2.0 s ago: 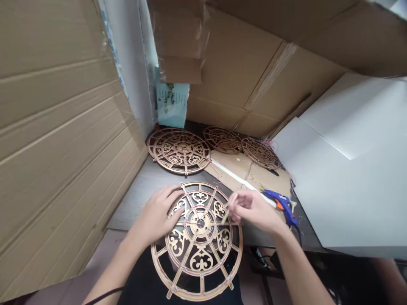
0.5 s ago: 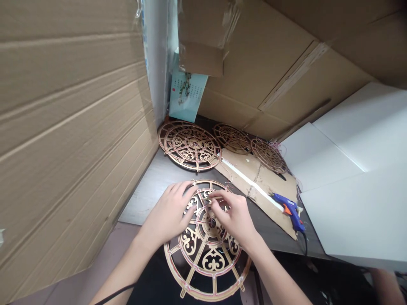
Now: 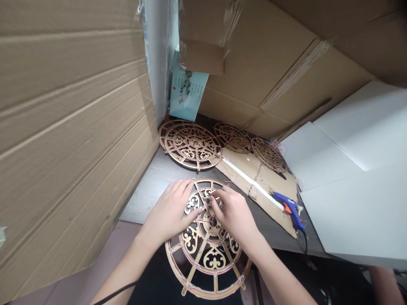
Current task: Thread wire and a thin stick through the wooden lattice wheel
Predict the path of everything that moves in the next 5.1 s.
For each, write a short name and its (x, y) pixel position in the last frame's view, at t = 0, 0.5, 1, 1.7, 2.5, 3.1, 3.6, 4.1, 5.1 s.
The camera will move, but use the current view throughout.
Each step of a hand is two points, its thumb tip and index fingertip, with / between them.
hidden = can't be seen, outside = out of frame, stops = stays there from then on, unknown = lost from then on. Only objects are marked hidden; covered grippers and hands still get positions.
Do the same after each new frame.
thin wooden stick: (212, 202) (215, 199) (208, 204) (213, 201) (215, 198) (209, 203) (214, 198) (212, 190) (211, 186)
right hand: (215, 198)/(211, 201) (214, 196)/(211, 200) (212, 202)/(208, 209) (214, 198)/(210, 201) (214, 196)/(211, 201) (212, 204)/(207, 209) (214, 196)/(210, 202) (213, 190)/(208, 192) (208, 187)/(208, 192)

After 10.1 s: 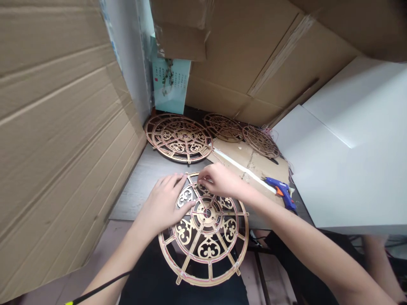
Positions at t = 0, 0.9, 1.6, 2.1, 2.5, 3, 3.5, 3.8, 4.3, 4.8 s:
thin wooden stick: (199, 183) (200, 182) (201, 180) (206, 181) (204, 184) (201, 193) stops
left hand: (194, 201)/(188, 176) (194, 200)/(188, 176) (193, 200)/(189, 175) (194, 200)/(188, 175) (193, 200)/(187, 175) (192, 201)/(188, 176) (192, 200)/(197, 185) (193, 201)/(197, 188) stops
right hand: (201, 183)/(197, 186) (203, 181)/(201, 183) (201, 181)/(200, 182) (206, 180)/(204, 185) (204, 185)/(202, 190) (205, 192)/(200, 197) (207, 190)/(202, 191) (208, 189)/(202, 191) (207, 190)/(201, 191) (206, 193)/(201, 195)

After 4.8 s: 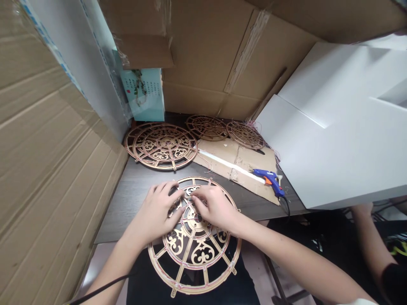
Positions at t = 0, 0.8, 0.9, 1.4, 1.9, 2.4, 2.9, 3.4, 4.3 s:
wooden lattice wheel with pink wire: (198, 219) (198, 220) (197, 221) (198, 221) (198, 220) (193, 221) (185, 218) (190, 219) (207, 229)
thin wooden stick: (191, 198) (190, 199) (189, 200) (191, 200) (190, 200) (248, 179) (241, 189) (229, 186) (213, 193)
left hand: (182, 207)/(184, 197) (184, 207)/(186, 198) (184, 207)/(185, 199) (182, 208)/(185, 199) (183, 207)/(185, 197) (180, 208)/(173, 189) (174, 201)/(172, 188) (196, 213)/(200, 200) (210, 219)/(203, 196)
right hand: (195, 199)/(190, 202) (193, 201)/(190, 205) (193, 201)/(190, 206) (195, 202)/(190, 204) (194, 202)/(189, 205) (247, 179)/(245, 180) (244, 191)/(241, 190) (232, 188)/(229, 191) (214, 191)/(212, 195)

